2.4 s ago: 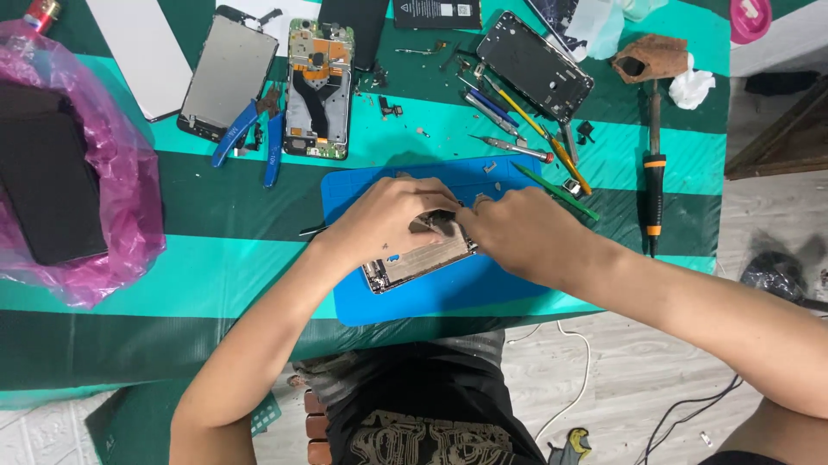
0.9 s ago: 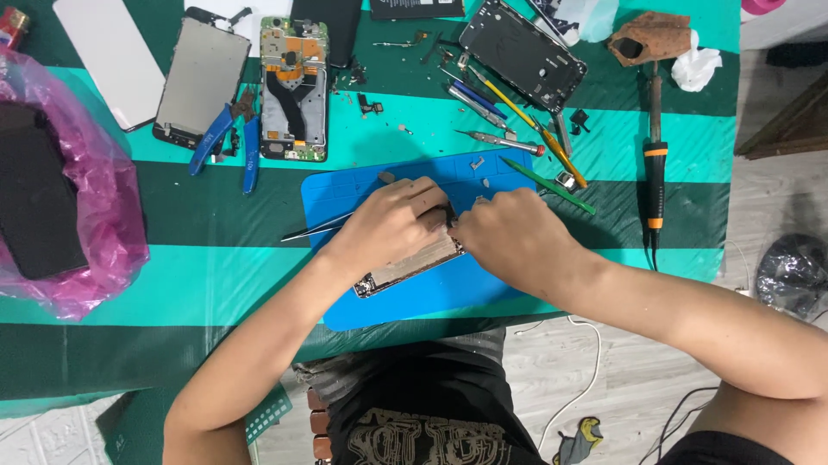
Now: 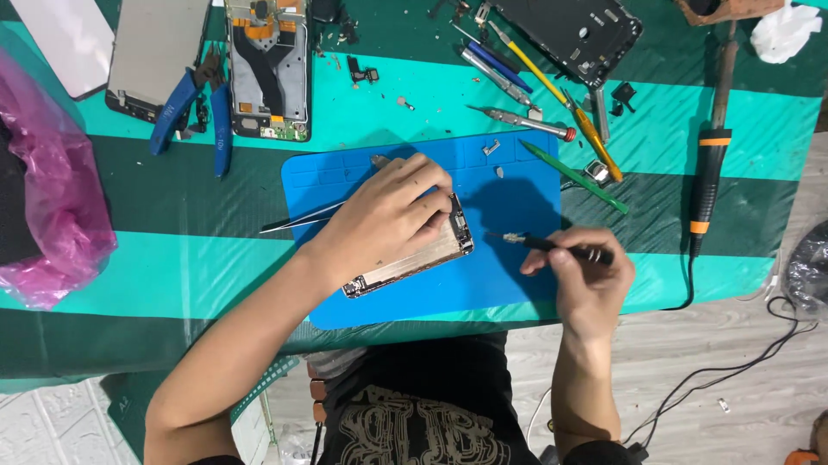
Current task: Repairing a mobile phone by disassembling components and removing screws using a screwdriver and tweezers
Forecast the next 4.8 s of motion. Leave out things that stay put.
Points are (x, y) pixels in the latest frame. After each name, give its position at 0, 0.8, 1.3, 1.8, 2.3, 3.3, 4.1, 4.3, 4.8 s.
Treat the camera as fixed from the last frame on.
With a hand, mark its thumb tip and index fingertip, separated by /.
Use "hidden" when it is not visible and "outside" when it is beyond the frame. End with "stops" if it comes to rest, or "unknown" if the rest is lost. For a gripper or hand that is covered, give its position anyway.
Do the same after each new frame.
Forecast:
gold phone back housing: (406, 249) (422, 271) (423, 314) (424, 346) (429, 330) (437, 264) (445, 250) (446, 253) (446, 243)
black precision screwdriver: (559, 247) (540, 227) (529, 227) (504, 215) (486, 194) (527, 195) (521, 203) (523, 203) (510, 192)
left hand: (442, 204)/(434, 216) (466, 304)/(485, 217) (505, 364)/(451, 273) (510, 374)/(413, 332) (489, 243)/(360, 276) (464, 264)/(479, 244) (447, 259)/(479, 272) (442, 258)/(476, 274) (446, 253)/(477, 256)
right hand: (540, 250)/(554, 248) (495, 286)/(514, 228) (516, 307)/(507, 235) (523, 283)/(492, 226) (513, 253)/(481, 203) (494, 234)/(506, 215) (472, 246)/(497, 237) (472, 246)/(496, 244) (471, 234)/(492, 226)

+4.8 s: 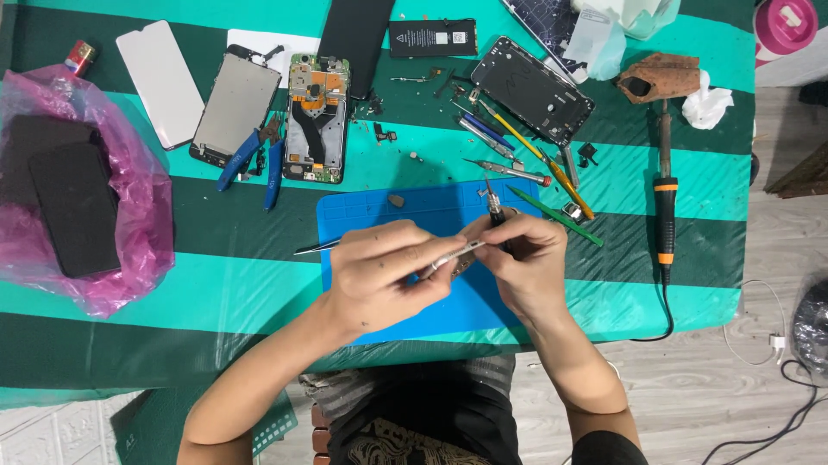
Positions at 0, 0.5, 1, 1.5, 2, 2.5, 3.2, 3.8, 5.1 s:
gold phone back housing: (448, 260) (421, 288) (430, 285) stops
black precision screwdriver: (497, 214) (554, 176) (550, 252) (547, 264) stops
black smartphone with photo lock screen: (75, 211) (75, 211) (75, 211) (75, 211) (75, 211) (75, 211) (119, 204) (120, 204) (88, 209)
left hand: (446, 247)/(468, 241) (451, 251)/(459, 233) (454, 312)/(465, 288) outside (339, 317)/(354, 318) (152, 231)/(76, 205) (146, 170)/(46, 152) (139, 168)/(33, 144) (136, 236)/(16, 205)
right hand: (467, 249)/(483, 242) (532, 183)/(522, 185) (523, 268)/(526, 260) (520, 269)/(523, 274) (522, 267)/(523, 268) (520, 271)/(522, 264) (525, 264)/(530, 258) (522, 268)/(525, 262) (527, 264)/(524, 263)

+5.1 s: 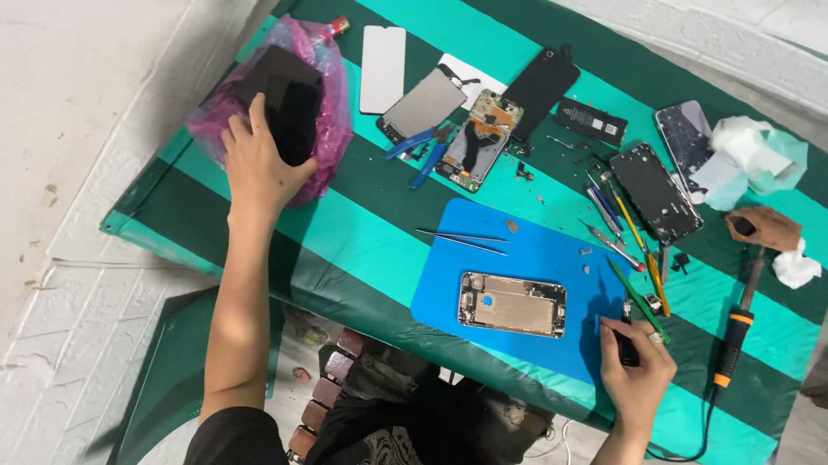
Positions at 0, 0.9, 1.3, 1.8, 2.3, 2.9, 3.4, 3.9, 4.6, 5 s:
black smartphone with photo lock screen: (296, 124) (302, 109) (323, 116) (320, 113) (322, 115) (323, 116) (325, 118) (303, 118) (321, 144) (322, 149)
left hand: (313, 159)/(260, 98) (352, 137)/(281, 112) (320, 153)/(300, 123) (319, 146)/(298, 117) (309, 143)/(297, 117) (313, 147)/(299, 119) (306, 136)/(301, 120) (268, 126)/(297, 115) (266, 121)/(326, 104) (269, 119)/(331, 109)

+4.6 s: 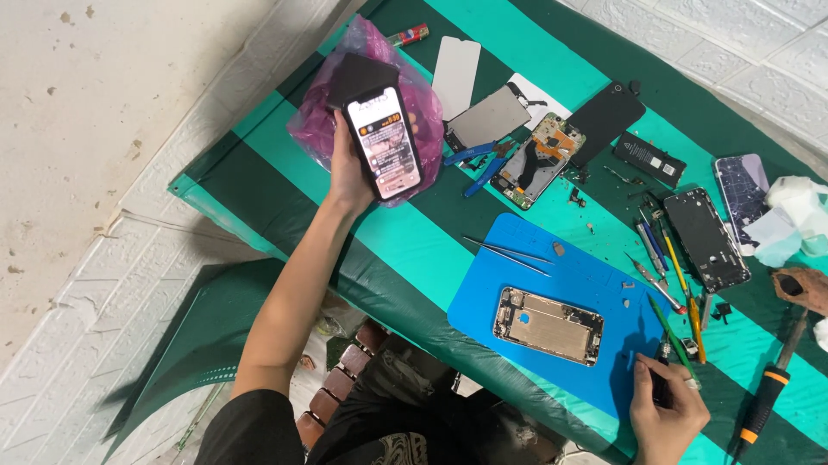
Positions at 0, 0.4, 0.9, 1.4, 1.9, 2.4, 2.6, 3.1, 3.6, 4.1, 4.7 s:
gold phone back housing: (549, 327) (549, 327) (549, 327) (549, 327) (549, 327) (547, 325) (545, 316) (550, 309) stops
black precision screwdriver: (662, 372) (663, 373) (660, 372) (661, 378) (666, 381) (680, 396) (686, 402) (716, 337) (683, 278) (652, 279) (631, 279)
black smartphone with photo lock screen: (384, 143) (383, 148) (383, 146) (336, 141) stops
left hand: (340, 115)/(395, 107) (342, 113)/(398, 112) (340, 105)/(401, 110) (350, 78)/(329, 108) (487, 202)/(480, 179) (521, 344)/(577, 305) (520, 334)/(581, 298) (573, 272)/(582, 260) (583, 248)/(578, 254) stops
right hand: (639, 363)/(642, 358) (640, 363)/(642, 358) (639, 362)/(642, 359) (640, 369)/(640, 367) (638, 373)/(643, 364) (668, 385)/(660, 366) (698, 401)/(667, 382) (685, 331)/(684, 331) (661, 272)/(669, 266) (630, 270)/(643, 269) (611, 269)/(623, 269)

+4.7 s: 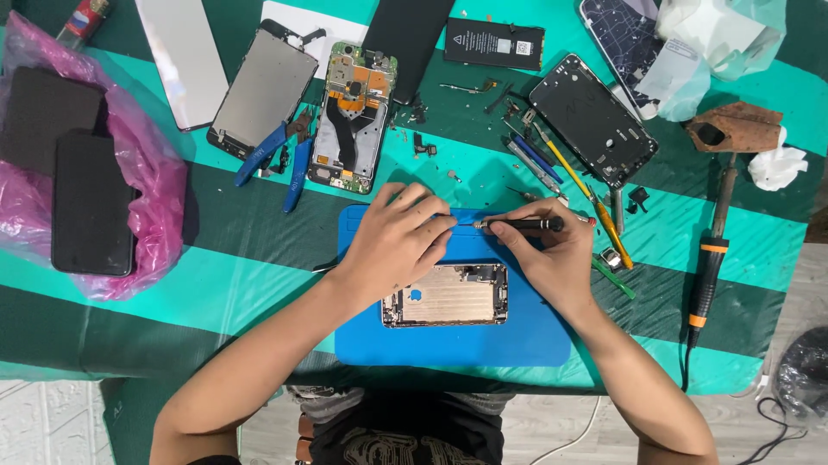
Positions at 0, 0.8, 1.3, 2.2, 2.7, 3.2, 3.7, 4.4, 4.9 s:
left hand: (447, 224)/(448, 229) (457, 231)/(456, 234) (451, 233)/(455, 245) (445, 232)/(447, 229) stops
right hand: (492, 222)/(505, 217) (507, 225)/(522, 221) (509, 232)/(524, 221) (494, 226)/(512, 222) (492, 222)/(510, 217) (491, 222)/(509, 216) (497, 223)/(514, 218) stops

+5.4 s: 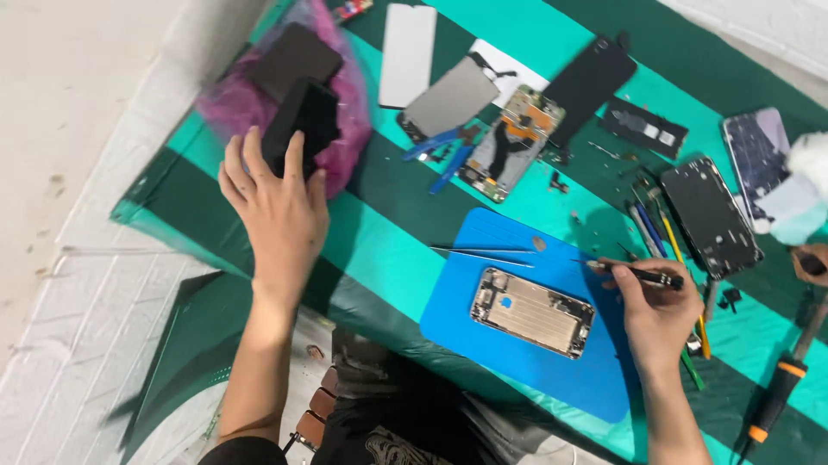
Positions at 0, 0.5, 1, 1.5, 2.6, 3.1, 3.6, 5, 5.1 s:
black precision screwdriver: (634, 273) (656, 278) (658, 279) (659, 279) (657, 281) (658, 282) (669, 277) stops
black smartphone with photo lock screen: (300, 129) (314, 133) (288, 123) (273, 125) (278, 125) (281, 123) (288, 122) (297, 123) (297, 127)
left hand: (324, 179)/(305, 140) (323, 180)/(279, 136) (321, 173)/(262, 155) (313, 168)/(254, 162) (294, 167)/(257, 160) (298, 165)/(259, 158) (322, 172)/(262, 152) (328, 170)/(250, 137) (327, 172)/(246, 136)
right hand: (621, 266)/(633, 269) (637, 269)/(650, 272) (641, 268)/(653, 272) (642, 267)/(655, 269) (639, 268)/(651, 274) (640, 270)/(654, 274) (652, 267)/(665, 268) stops

